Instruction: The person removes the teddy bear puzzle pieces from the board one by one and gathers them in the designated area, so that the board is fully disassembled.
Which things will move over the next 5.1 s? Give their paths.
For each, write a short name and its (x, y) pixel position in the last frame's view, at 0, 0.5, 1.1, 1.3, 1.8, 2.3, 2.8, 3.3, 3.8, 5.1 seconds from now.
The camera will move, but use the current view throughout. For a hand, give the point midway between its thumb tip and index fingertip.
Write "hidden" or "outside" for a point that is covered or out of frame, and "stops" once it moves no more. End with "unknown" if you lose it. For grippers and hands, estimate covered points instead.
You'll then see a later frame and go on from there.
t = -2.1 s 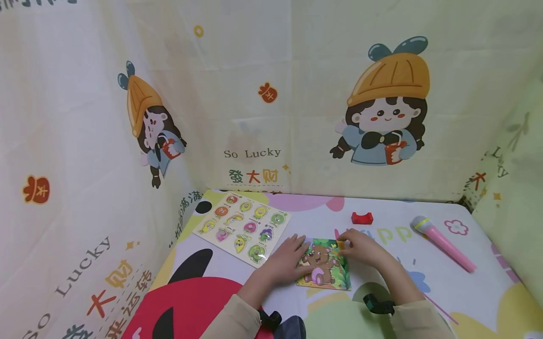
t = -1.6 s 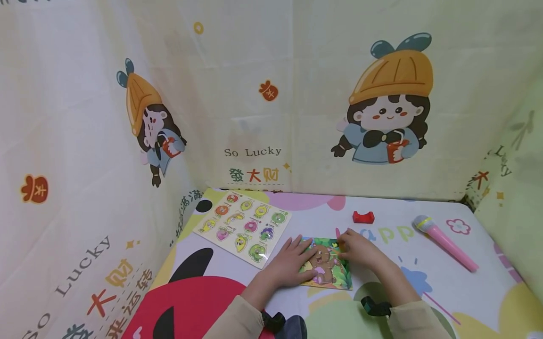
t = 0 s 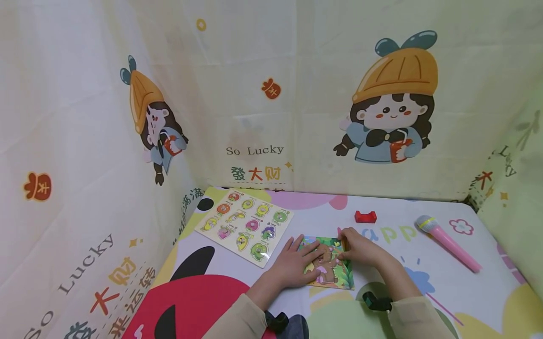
green and yellow corner puzzle piece: (339, 246) (339, 246) (339, 246) (343, 245) (380, 238) (409, 242) (409, 244) (409, 244) hidden (409, 245)
right hand: (339, 252) (338, 252) (340, 249) (345, 247) (384, 240) (413, 246) (413, 247) (413, 248) (390, 236) (333, 255)

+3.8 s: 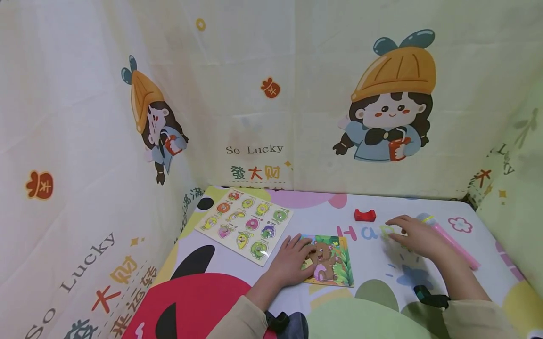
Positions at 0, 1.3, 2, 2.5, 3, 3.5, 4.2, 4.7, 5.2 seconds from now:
green and brown bear-head puzzle piece: (322, 244) (322, 244) (321, 245) (321, 244) (320, 244) (322, 245) (362, 234) (383, 233) (387, 235)
right hand: (389, 234) (333, 253) (332, 254) (326, 253) (325, 253) (329, 251) (370, 240) (389, 239) (393, 242)

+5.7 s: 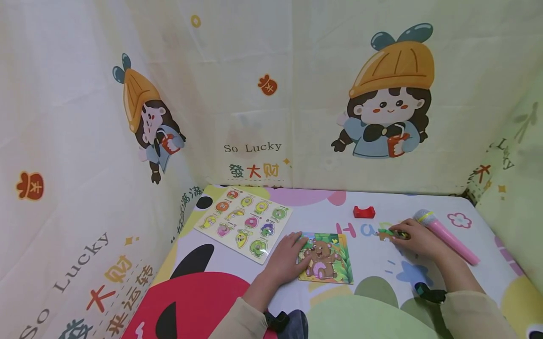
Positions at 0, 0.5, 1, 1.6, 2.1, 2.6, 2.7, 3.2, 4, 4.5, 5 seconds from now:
right hand: (393, 239) (388, 236) (347, 238) (317, 244) (314, 242) stops

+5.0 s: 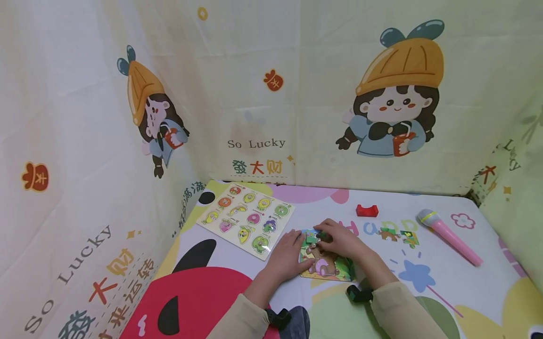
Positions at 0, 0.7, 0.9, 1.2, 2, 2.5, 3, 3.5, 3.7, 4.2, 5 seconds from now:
blue and green corner puzzle piece: (312, 236) (346, 229) (359, 232) (369, 232) stops
right hand: (316, 240) (351, 234) (363, 234) (374, 234) (373, 234) (351, 248) (340, 258) stops

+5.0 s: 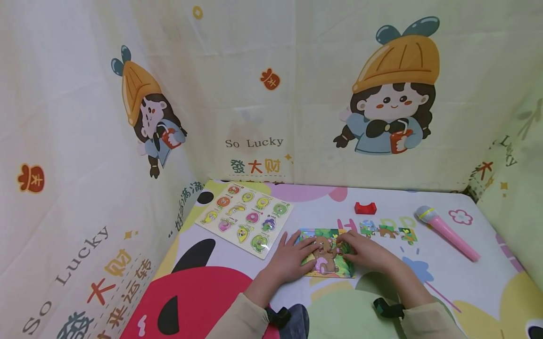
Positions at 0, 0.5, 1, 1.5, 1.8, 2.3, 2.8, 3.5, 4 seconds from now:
bear-paw and leaves edge puzzle piece: (339, 250) (340, 249) (341, 249) (342, 246) (356, 245) (387, 249) (409, 249) stops
right hand: (340, 254) (342, 250) (346, 252) (348, 246) (361, 244) (395, 244) (419, 245) (422, 249) (421, 250)

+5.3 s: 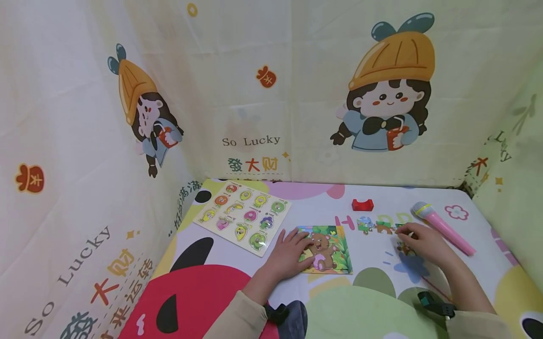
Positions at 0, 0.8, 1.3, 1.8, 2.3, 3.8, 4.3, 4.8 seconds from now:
brown bear-face puzzle piece: (321, 248) (321, 248) (319, 246) (319, 246) (320, 246) (322, 245) (322, 244) (336, 241)
right hand: (399, 238) (333, 243) (321, 249) (322, 250) (322, 248) (326, 242) (328, 243) (342, 241)

